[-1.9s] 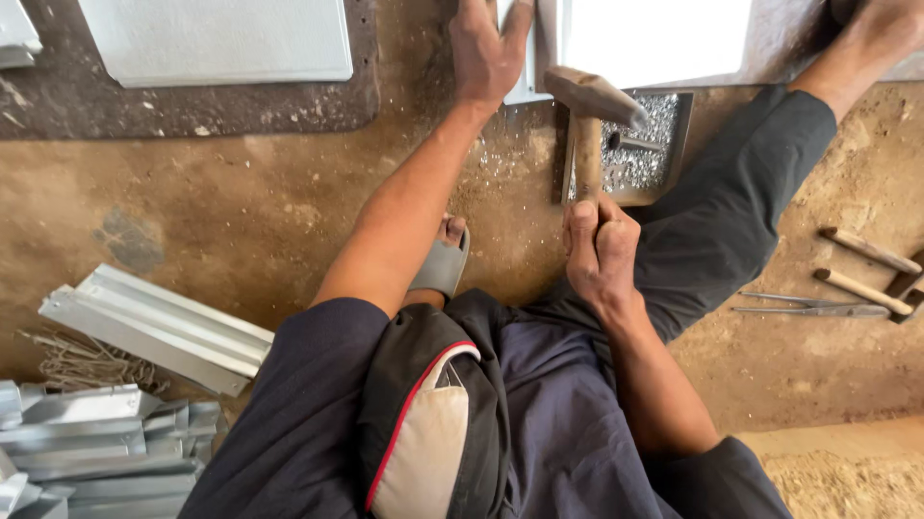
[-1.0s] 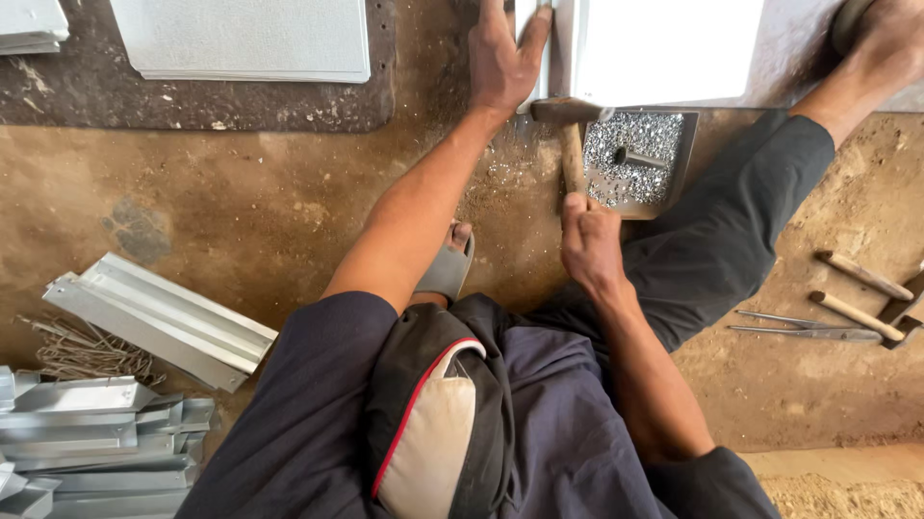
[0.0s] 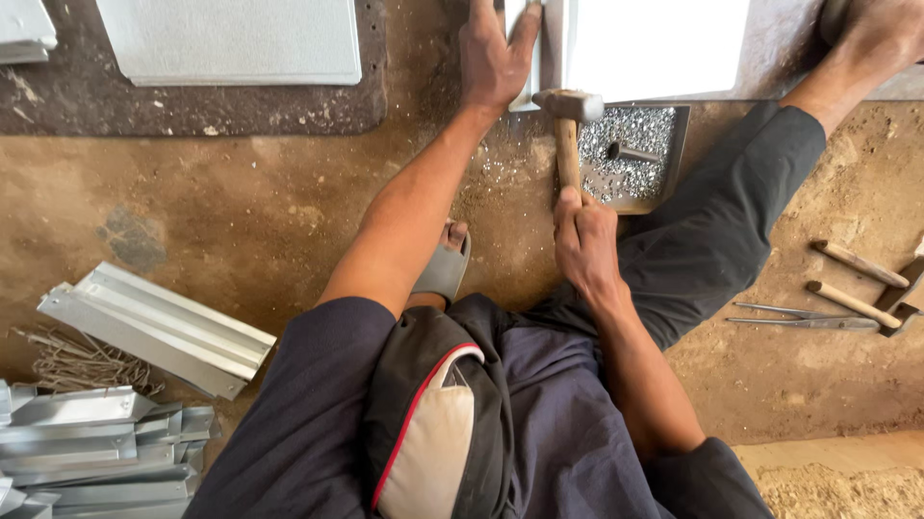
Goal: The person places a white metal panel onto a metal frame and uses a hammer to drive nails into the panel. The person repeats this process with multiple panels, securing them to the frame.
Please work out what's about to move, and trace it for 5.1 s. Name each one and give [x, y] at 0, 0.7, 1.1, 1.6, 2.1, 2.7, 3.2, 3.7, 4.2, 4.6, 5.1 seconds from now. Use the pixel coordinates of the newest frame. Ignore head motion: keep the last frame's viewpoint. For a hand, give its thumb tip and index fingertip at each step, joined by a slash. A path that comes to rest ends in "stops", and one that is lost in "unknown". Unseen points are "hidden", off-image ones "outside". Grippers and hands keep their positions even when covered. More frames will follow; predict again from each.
wooden-handled hammer: [566, 136] [562, 139] [532, 207] [535, 219] [535, 219] [535, 219] [535, 219] [535, 219] [535, 219] [536, 219] [630, 65]
metal panel with folded rail: [635, 46] [629, 26] [629, 14] [639, 15] [619, 18] outside [620, 33] [620, 29] [611, 24] [616, 24] outside
left hand: [533, 9]/outside [532, 3]/outside [534, 2]/outside [572, 121]/[568, 89] [533, 84]/[551, 90] [634, 9]/outside [551, 115]/[560, 110] [553, 135]/[559, 113] outside outside outside
right hand: [568, 198]/[565, 231] [566, 194]/[565, 231] [533, 226]/[547, 235] [569, 194]/[568, 196] [590, 177]/[587, 172] [575, 28]/[581, 16] [586, 121]/[583, 140] [580, 119]/[587, 151] [583, 123]/[591, 140] [534, 264]/[538, 269] [624, 148]/[602, 185]

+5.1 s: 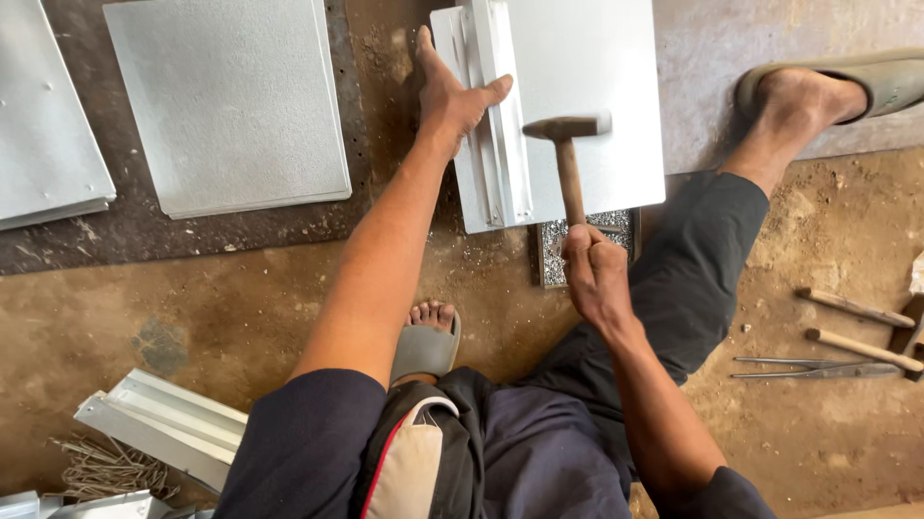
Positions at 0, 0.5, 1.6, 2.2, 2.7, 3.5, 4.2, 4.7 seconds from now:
wooden-handled hammer: [567, 163] [546, 143] [561, 150] [650, 121] [590, 186] [570, 148] [560, 140] [578, 147]
metal panel with folded rail: [557, 101] [567, 131] [575, 140] [559, 130] [556, 128] [554, 139] [548, 137] [556, 139]
left hand: [510, 83]/[418, 28] [508, 89]/[441, 51] [513, 88]/[460, 63] [515, 83]/[464, 66] [516, 83]/[473, 71] [512, 88]/[465, 67] stops
right hand: [574, 229]/[565, 261] [565, 214]/[570, 248] [563, 209]/[561, 243] [617, 231]/[601, 261] [587, 238]/[567, 281] [563, 199]/[565, 233] [565, 195]/[570, 234] [582, 210]/[571, 250]

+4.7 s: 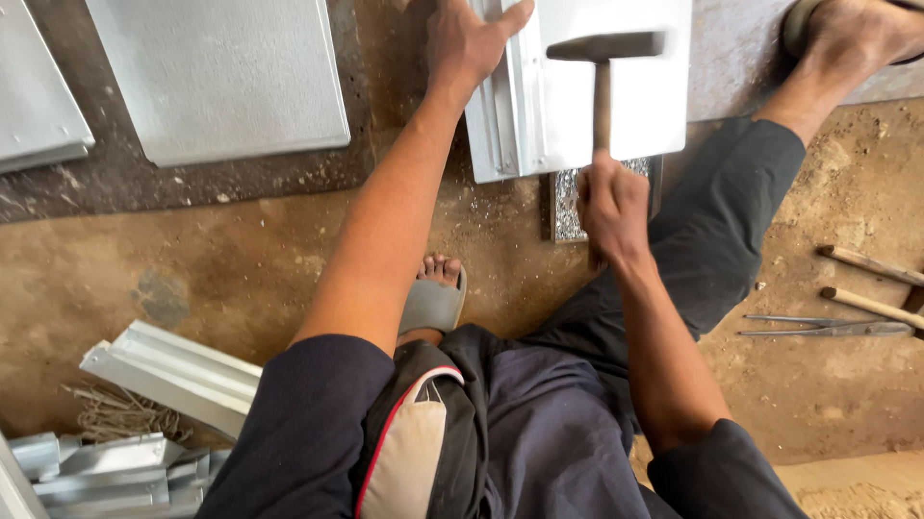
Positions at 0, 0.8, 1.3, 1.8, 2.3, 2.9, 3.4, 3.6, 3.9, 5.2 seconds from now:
wooden-handled hammer: [602, 87] [519, 254] [519, 254] [519, 254] [519, 254] [519, 254] [519, 254] [519, 254] [519, 250] [562, 171]
metal panel with folded rail: [575, 78] [531, 78] [518, 64] [514, 72] [512, 83] [525, 85] [517, 90] [515, 89] [516, 81] [522, 88]
left hand: [528, 12]/outside [525, 133]/[491, 87] [478, 136]/[505, 129] [489, 139]/[505, 139] [495, 136]/[507, 140] [493, 150]/[513, 136] [491, 143]/[509, 145] [490, 143]/[509, 143] [489, 140]/[508, 141] [498, 133]/[509, 136]
right hand: [602, 160]/[587, 206] [563, 225]/[563, 226] [582, 208]/[582, 206] [537, 182]/[538, 176] [525, 169]/[525, 163] [549, 160]/[552, 147] [559, 150]/[556, 169] [551, 160]/[550, 164] [510, 281]/[529, 292] [577, 227]/[577, 251]

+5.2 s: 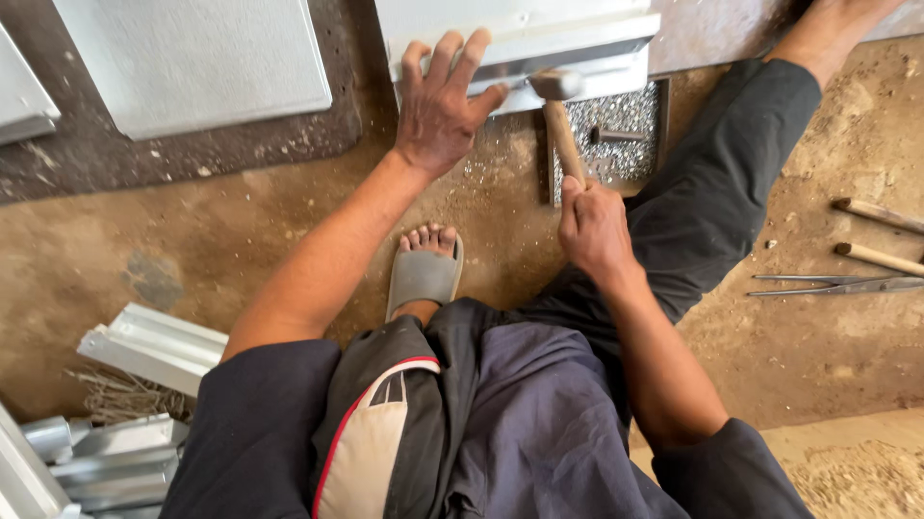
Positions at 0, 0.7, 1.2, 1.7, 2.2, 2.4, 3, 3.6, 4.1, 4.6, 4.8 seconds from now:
wooden-handled hammer: [559, 123] [560, 108] [586, 129] [614, 100] [588, 170] [525, 196] [533, 199] stops
metal panel with folded rail: [514, 32] [513, 19] [509, 30] [513, 13] [516, 26] [508, 23] [418, 29] [423, 42] stops
left hand: [490, 85]/[502, 87] [487, 90]/[500, 93] [486, 86]/[496, 90] [489, 86]/[497, 91] [481, 96]/[497, 92] [488, 113]/[506, 83] [544, 46]/outside [503, 83]/[538, 38] [505, 72]/[532, 56] [524, 99]/[539, 38] [525, 101]/[536, 42]
right hand: [576, 184]/[577, 210] [571, 180]/[576, 214] [598, 177]/[568, 216] [608, 177]/[597, 199] [580, 215]/[578, 248] [529, 235]/[547, 250] [564, 182]/[564, 189] [569, 174]/[573, 177] [549, 140]/[551, 131] [539, 100]/[536, 97] [542, 103]/[543, 91]

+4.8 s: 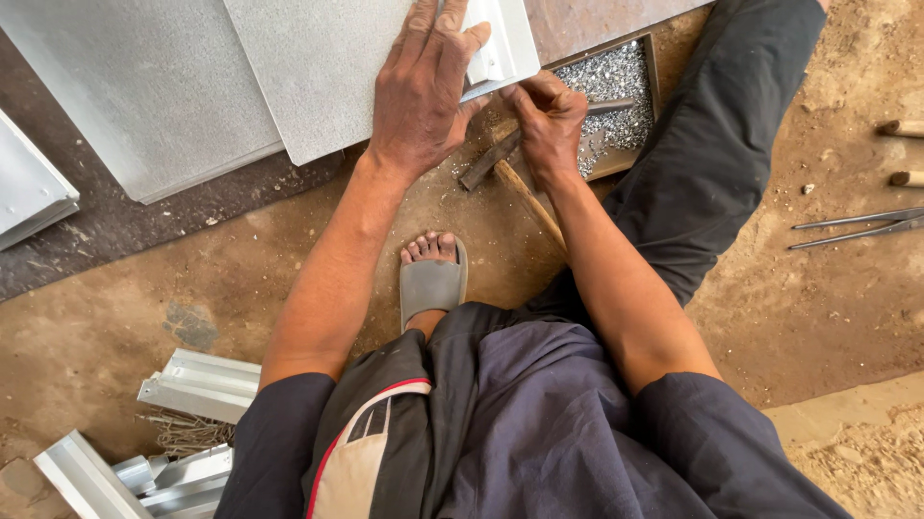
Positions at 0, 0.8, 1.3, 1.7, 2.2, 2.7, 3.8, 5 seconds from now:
wooden-handled hammer: [517, 185] [514, 182] [567, 114] [549, 105] [583, 111] [576, 106] [514, 213] [514, 213]
metal panel with folded rail: [378, 58] [386, 63] [390, 75] [391, 70] [395, 75] [389, 64] [388, 63] [415, 64]
left hand: [491, 90]/[483, 30] [497, 100]/[486, 54] [490, 89]/[482, 57] [490, 90]/[484, 58] [489, 83]/[484, 54] [486, 89]/[485, 58] [474, 109]/[475, 56] [469, 103]/[484, 53]
right hand: [515, 88]/[514, 75] [518, 195]/[536, 180] [583, 175]/[578, 210] [566, 169]/[572, 205] [596, 169]/[567, 218] [575, 185]/[570, 209] [539, 193]/[563, 194] [501, 116]/[499, 109]

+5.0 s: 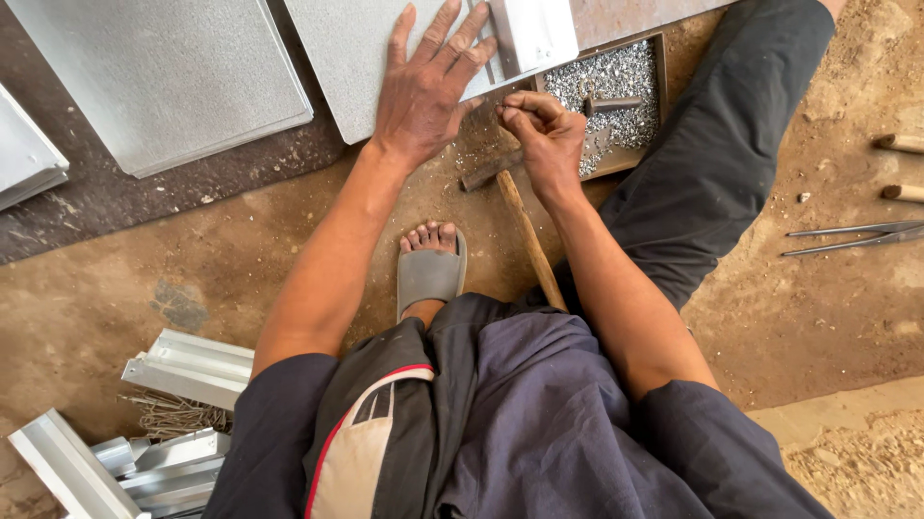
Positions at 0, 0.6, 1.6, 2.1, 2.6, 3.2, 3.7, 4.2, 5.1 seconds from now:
wooden-handled hammer: [515, 205] [515, 205] [525, 185] [540, 94] [530, 99] [533, 94] [594, 102] [518, 171] [514, 176]
metal panel with folded rail: [427, 49] [428, 42] [444, 57] [440, 46] [439, 43] [437, 31] [444, 39] [442, 30] [471, 2]
left hand: [478, 93]/[498, 42] [481, 98]/[498, 36] [451, 66]/[491, 32] [488, 95]/[495, 33] [480, 95]/[492, 32] [476, 89]/[493, 29] [484, 88]/[499, 29] [480, 90]/[499, 28] [365, 88]/[313, 57]
right hand: [510, 108]/[508, 101] [522, 83]/[517, 80] [527, 235]/[529, 229] [556, 172]/[559, 205] [548, 168]/[556, 200] [552, 169]/[552, 199] [585, 192]/[578, 218] [540, 210]/[546, 250] [520, 225]/[529, 222]

